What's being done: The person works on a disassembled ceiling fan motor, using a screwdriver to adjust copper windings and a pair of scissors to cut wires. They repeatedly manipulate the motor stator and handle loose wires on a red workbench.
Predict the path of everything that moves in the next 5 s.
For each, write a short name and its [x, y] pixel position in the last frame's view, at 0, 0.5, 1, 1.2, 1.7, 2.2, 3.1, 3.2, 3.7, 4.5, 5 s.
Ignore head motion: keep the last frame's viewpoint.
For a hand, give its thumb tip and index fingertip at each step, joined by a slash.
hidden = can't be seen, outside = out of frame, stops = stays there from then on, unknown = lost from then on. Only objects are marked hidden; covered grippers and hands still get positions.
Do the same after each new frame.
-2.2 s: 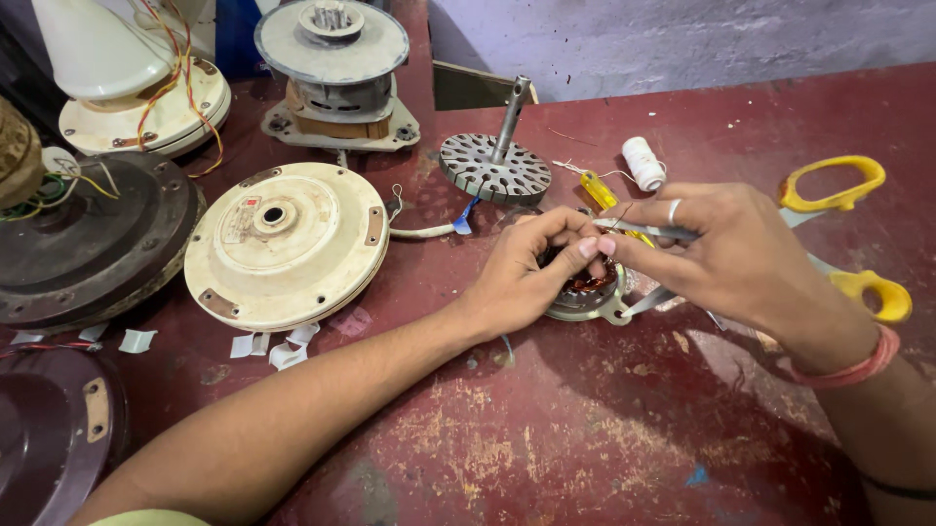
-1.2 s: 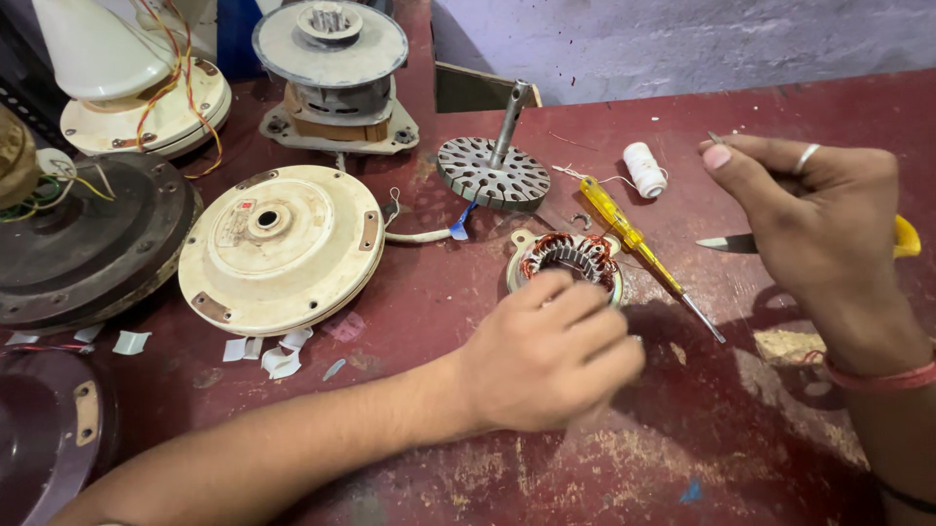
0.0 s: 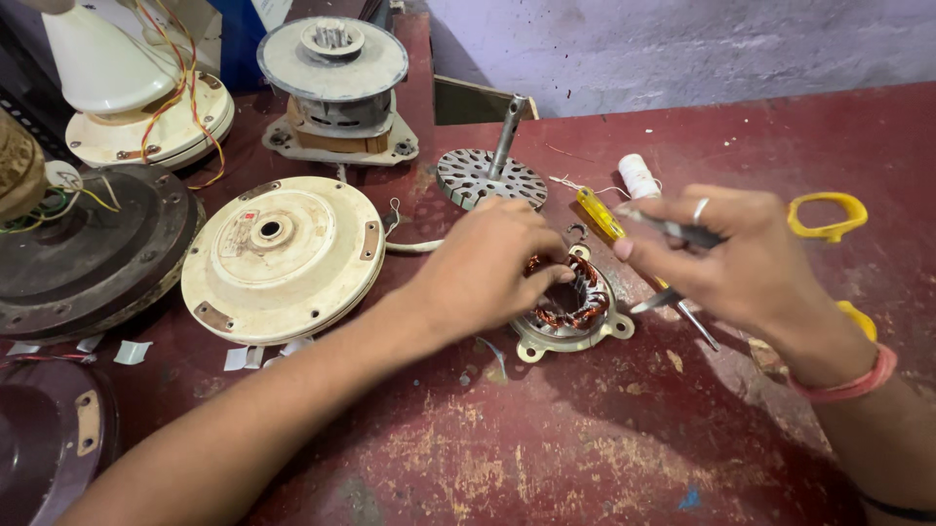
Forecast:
yellow-handled scissors: [760, 263] [725, 276] [727, 274] [739, 264] [754, 269] [723, 278] [733, 253] [733, 252] [711, 265] [745, 285] [769, 293]
left hand: [567, 283]/[563, 261] [578, 270]/[580, 262] [572, 268]/[574, 259] [563, 274]/[577, 269] [570, 263]/[573, 250] [576, 266]/[574, 262] [583, 350]/[575, 329] [571, 351]/[571, 321] [512, 268]/[529, 264] [549, 241]/[553, 228] [562, 239]/[580, 242]
right hand: [626, 245]/[629, 208] [596, 264]/[589, 245] [594, 261]/[589, 246] [619, 235]/[611, 226] [610, 250]/[623, 222] [609, 250]/[603, 242] [720, 147]/[700, 164] [722, 161]/[703, 171] [683, 180]/[673, 180] [583, 287]/[588, 269] [614, 237]/[633, 230]

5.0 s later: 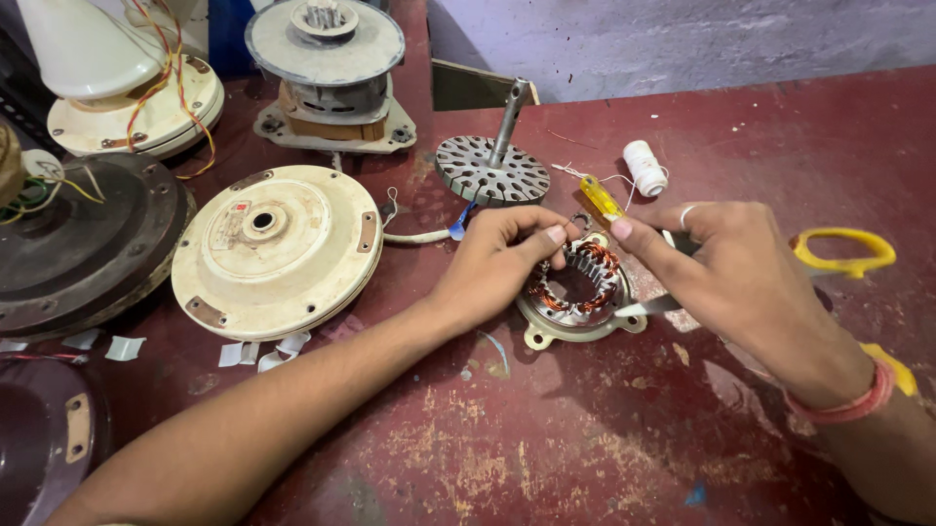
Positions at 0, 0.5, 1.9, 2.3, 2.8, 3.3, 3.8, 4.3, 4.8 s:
yellow-handled scissors: [775, 286] [746, 302] [751, 290] [720, 302] [713, 301] [808, 184] [695, 122] [692, 112] [712, 107]
left hand: [563, 231]/[581, 234] [571, 254]/[579, 240] [565, 256]/[564, 242] [568, 266]/[571, 242] [572, 254]/[568, 248] [564, 239]/[568, 249] [561, 257]/[566, 264] [566, 267]/[553, 279] [569, 267]/[569, 275]
right hand: [616, 229]/[635, 222] [600, 250]/[598, 247] [615, 237]/[617, 228] [600, 254]/[598, 250] [598, 252]/[597, 250] [670, 188]/[689, 156] [574, 281]/[562, 241] [603, 251]/[577, 251] [599, 269]/[581, 257]

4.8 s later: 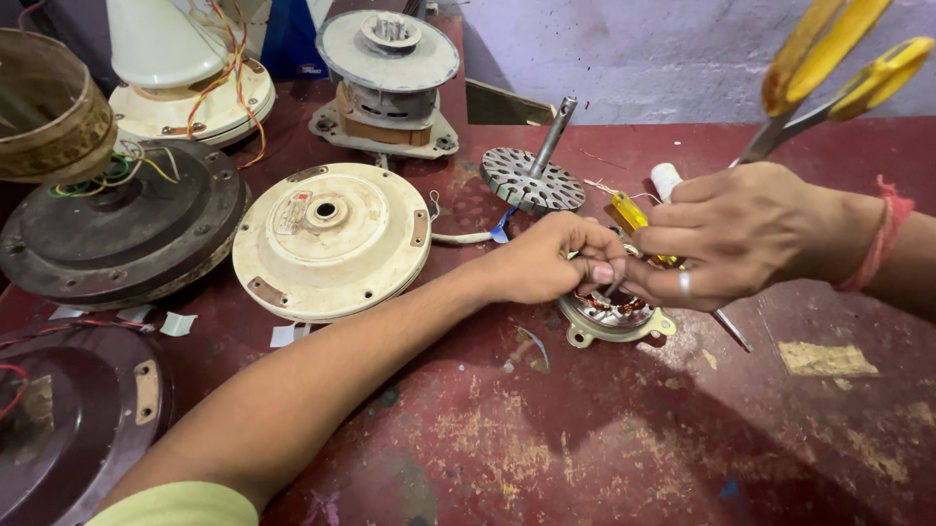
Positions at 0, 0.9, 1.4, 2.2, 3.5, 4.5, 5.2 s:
yellow-handled scissors: [772, 134] [765, 142] [786, 293] [752, 317] [791, 121] [685, 131] [799, 240]
motor stator with copper windings: [611, 295] [610, 297] [612, 297] [630, 298] [611, 303] [610, 303] [610, 293]
left hand: [611, 275]/[612, 282] [613, 271]/[610, 276] [614, 263]/[609, 273] [624, 259]/[616, 249] [599, 278]/[595, 284] [598, 285]/[598, 295] [603, 242]/[599, 254]
right hand: [648, 276]/[634, 263] [638, 284]/[630, 258] [732, 291]/[744, 262] [650, 254]/[647, 261] [637, 249]/[642, 223] [644, 277]/[622, 260] [760, 187]/[774, 190]

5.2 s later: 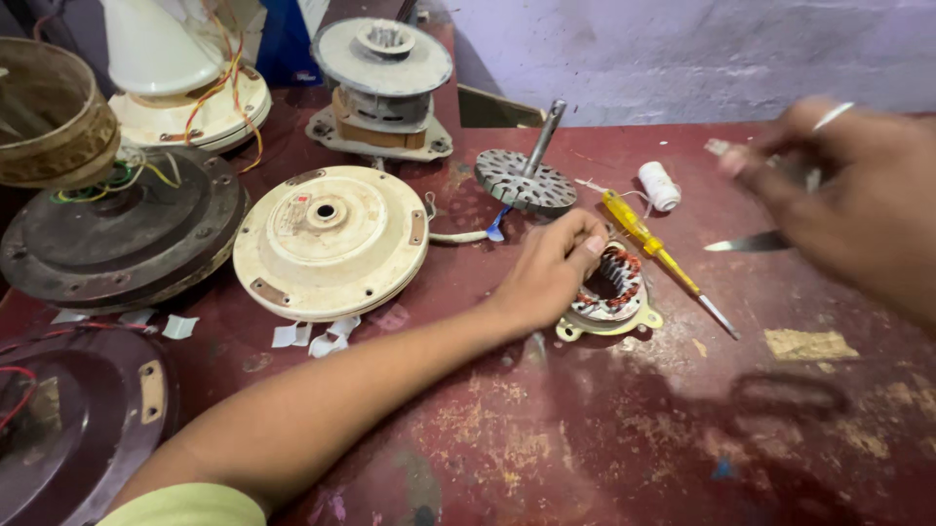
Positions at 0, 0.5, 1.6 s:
yellow-handled scissors: [782, 234] [733, 301] [819, 258]
left hand: [596, 240]/[593, 252] [615, 245]/[606, 243] [601, 241]/[600, 246]
right hand: [744, 183]/[758, 186] [640, 230]/[644, 241] [784, 139]/[787, 156]

